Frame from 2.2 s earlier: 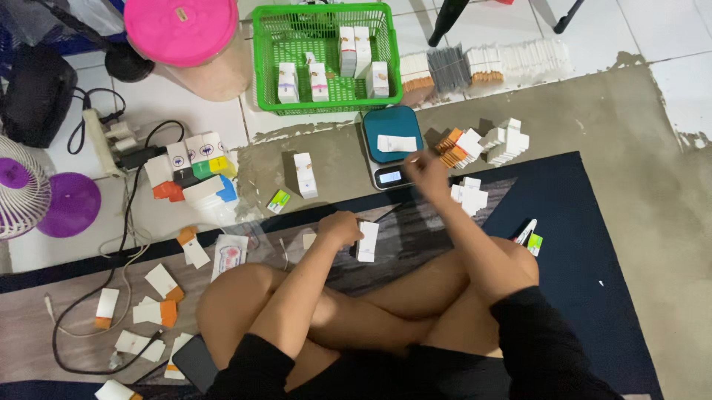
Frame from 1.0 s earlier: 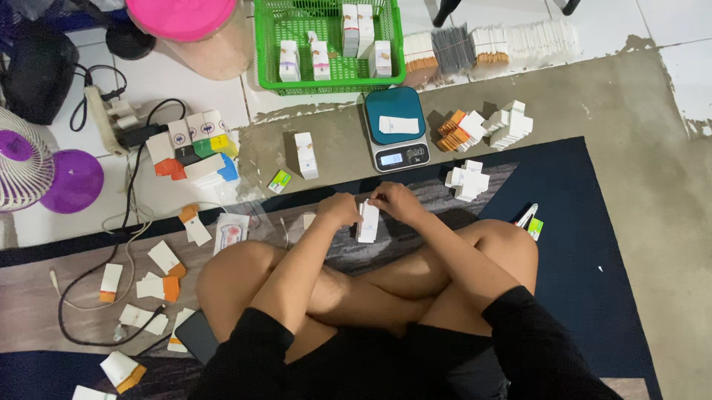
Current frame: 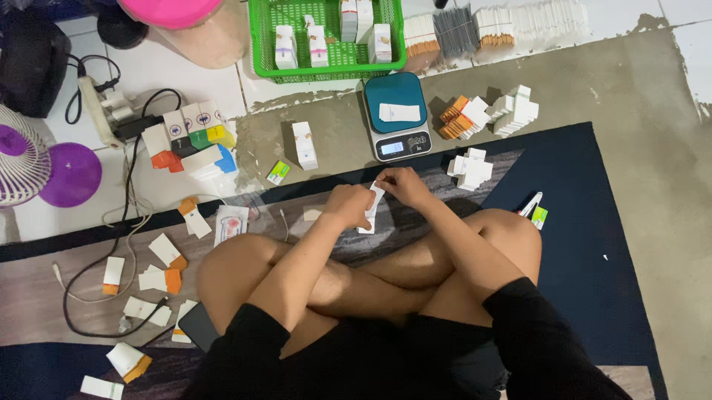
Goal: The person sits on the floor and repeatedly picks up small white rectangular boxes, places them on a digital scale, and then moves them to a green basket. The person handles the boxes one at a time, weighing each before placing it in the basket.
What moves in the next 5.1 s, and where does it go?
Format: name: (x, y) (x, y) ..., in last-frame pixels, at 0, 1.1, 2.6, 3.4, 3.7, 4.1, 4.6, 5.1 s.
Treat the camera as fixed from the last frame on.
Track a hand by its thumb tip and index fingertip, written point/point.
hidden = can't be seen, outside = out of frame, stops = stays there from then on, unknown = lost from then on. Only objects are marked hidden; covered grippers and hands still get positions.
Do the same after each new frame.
thin bunch of flat white paper boxes: (373, 203) (389, 174) (383, 162) (384, 167) (381, 165) (379, 160) (379, 142) (377, 149)
left hand: (367, 227)/(364, 210) (366, 177)/(364, 176) (365, 170)/(362, 146) (369, 169)/(366, 172) (367, 167)/(365, 171) (366, 166)/(364, 172) (362, 152)/(362, 161) (365, 153)/(364, 158)
right hand: (376, 184)/(377, 183) (397, 152)/(383, 165) (387, 162)/(387, 150) (384, 164)/(386, 160) (392, 156)/(393, 156) (389, 157)/(395, 162) (405, 139)/(400, 132) (390, 153)/(396, 157)

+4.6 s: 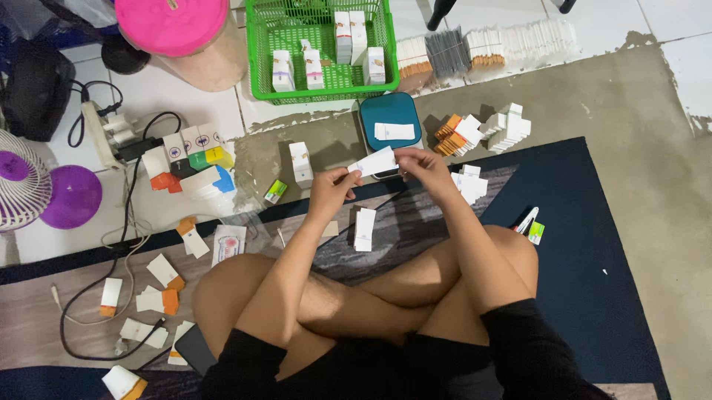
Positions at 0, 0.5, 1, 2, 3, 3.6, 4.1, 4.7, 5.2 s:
thin bunch of flat white paper boxes: (374, 163) (373, 170) (370, 165) (353, 153) (365, 163) (365, 165) (364, 226) (365, 226) (374, 209)
left hand: (358, 172)/(358, 181) (361, 173)/(360, 178) (349, 166)/(349, 169) (342, 160)/(346, 166) (360, 170)/(358, 176) (357, 170)/(355, 170) (350, 166)/(350, 165) (352, 176)/(350, 175) (353, 218)/(362, 205)
right hand: (400, 159)/(395, 152) (385, 173)/(392, 177) (387, 171)/(397, 176) (407, 129)/(419, 122) (378, 159)/(384, 162) (380, 159)/(386, 168) (369, 218)/(370, 214) (371, 222)/(369, 207) (379, 204)/(379, 192)

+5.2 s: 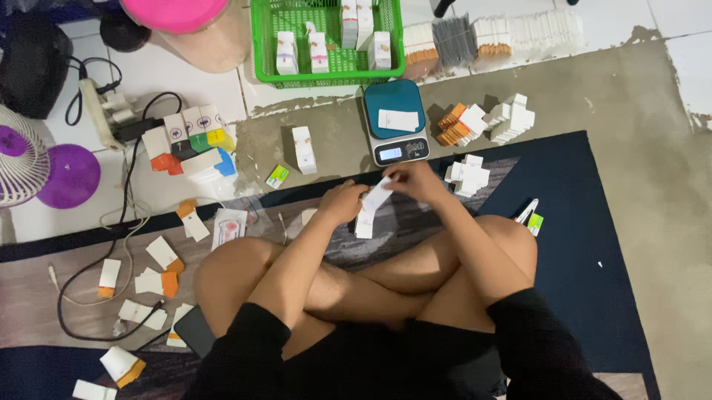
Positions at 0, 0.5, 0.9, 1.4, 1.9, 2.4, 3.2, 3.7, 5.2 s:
small stack of flat white paper boxes: (398, 120) (398, 120) (394, 116) (383, 138) (359, 185) (357, 185) (368, 184) (384, 205) (468, 178)
thin bunch of flat white paper boxes: (378, 193) (399, 117) (394, 117) hidden hidden hidden hidden hidden hidden
left hand: (357, 202)/(366, 190) (361, 200)/(369, 193) (361, 192)/(368, 183) (357, 177)/(354, 158) (347, 189)/(347, 183) (346, 192)/(344, 189) (369, 177)/(357, 185) (380, 197)/(384, 196) (373, 188)/(363, 171)
right hand: (384, 189)/(384, 177) (412, 110)/(420, 106) (400, 118)/(407, 100) (391, 142)/(390, 137) (376, 186)/(375, 180) (372, 188)/(368, 182) (382, 181)/(387, 187) (394, 207)/(397, 202) (480, 183)/(482, 181)

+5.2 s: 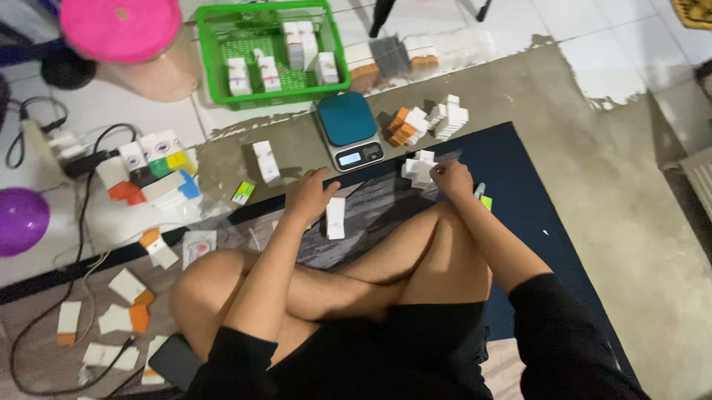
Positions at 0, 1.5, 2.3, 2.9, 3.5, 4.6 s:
small stack of flat white paper boxes: hidden (336, 220) (335, 219) (335, 219) (335, 218) (343, 196)
left hand: (339, 182)/(328, 170) (328, 233)/(326, 235) (329, 233)/(325, 227) (329, 233)/(324, 224) (328, 232)/(322, 225) (333, 204)/(329, 197)
right hand: (432, 172)/(434, 171) (338, 212)/(334, 201) (338, 211)/(336, 203) (338, 210)/(334, 201) (337, 211)/(336, 204) (353, 191)/(353, 187)

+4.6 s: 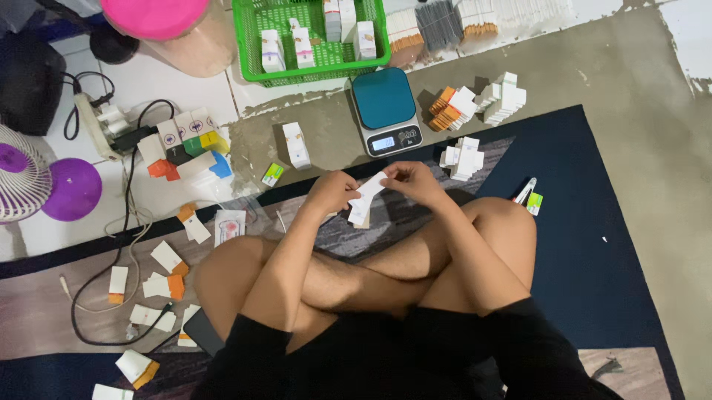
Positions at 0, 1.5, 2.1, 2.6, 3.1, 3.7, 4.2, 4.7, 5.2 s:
small stack of flat white paper boxes: (370, 188) (390, 101) stops
pile of flat white paper boxes: (359, 210) (360, 203) (358, 173) (357, 164) (354, 161) (357, 161) (352, 159) (357, 163) (355, 164)
left hand: (359, 195)/(356, 187) (363, 192)/(356, 186) (362, 177)/(356, 173) (354, 160)/(347, 158) (359, 164)/(349, 156) (354, 155)/(349, 153) (353, 156)/(341, 149) (358, 152)/(349, 153) (358, 158)/(347, 154)
right hand: (382, 183)/(382, 178) (363, 192)/(367, 186) (364, 168)/(366, 167) (365, 164)/(371, 173) (364, 165)/(365, 167) (366, 161)/(371, 167) (363, 164)/(369, 169) stops

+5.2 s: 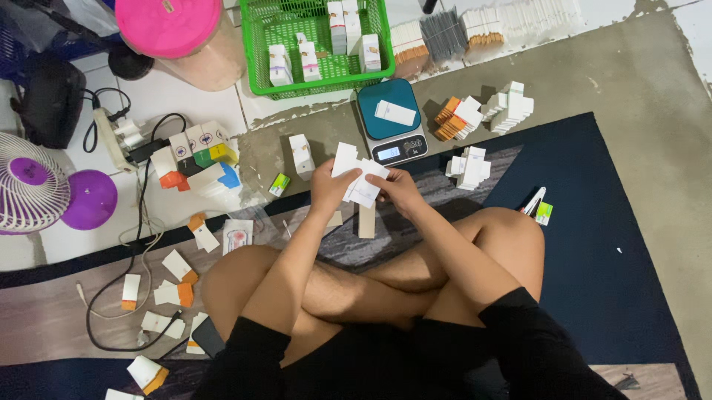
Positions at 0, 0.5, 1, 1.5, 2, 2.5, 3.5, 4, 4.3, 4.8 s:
pile of flat white paper boxes: (359, 176) (361, 176) (360, 175) (359, 179) (362, 182) (334, 158) (334, 160) (339, 164) (341, 165) (355, 180)
left hand: (361, 170)/(351, 166) (363, 173)/(353, 168) (366, 176)/(354, 172) (363, 171)/(358, 174) (368, 183)/(360, 174) (346, 157)/(342, 155) (334, 153)/(339, 154) (338, 159)/(341, 157) (343, 160)/(344, 158) (369, 177)/(361, 172)
right hand: (365, 176)/(368, 180) (368, 173)/(369, 177) (367, 173)/(370, 178) (365, 176)/(369, 177) (378, 180)/(381, 177) (414, 120)/(419, 121) (411, 122)/(402, 111) (405, 122)/(397, 108) (409, 137)/(406, 129) (363, 181)/(369, 174)

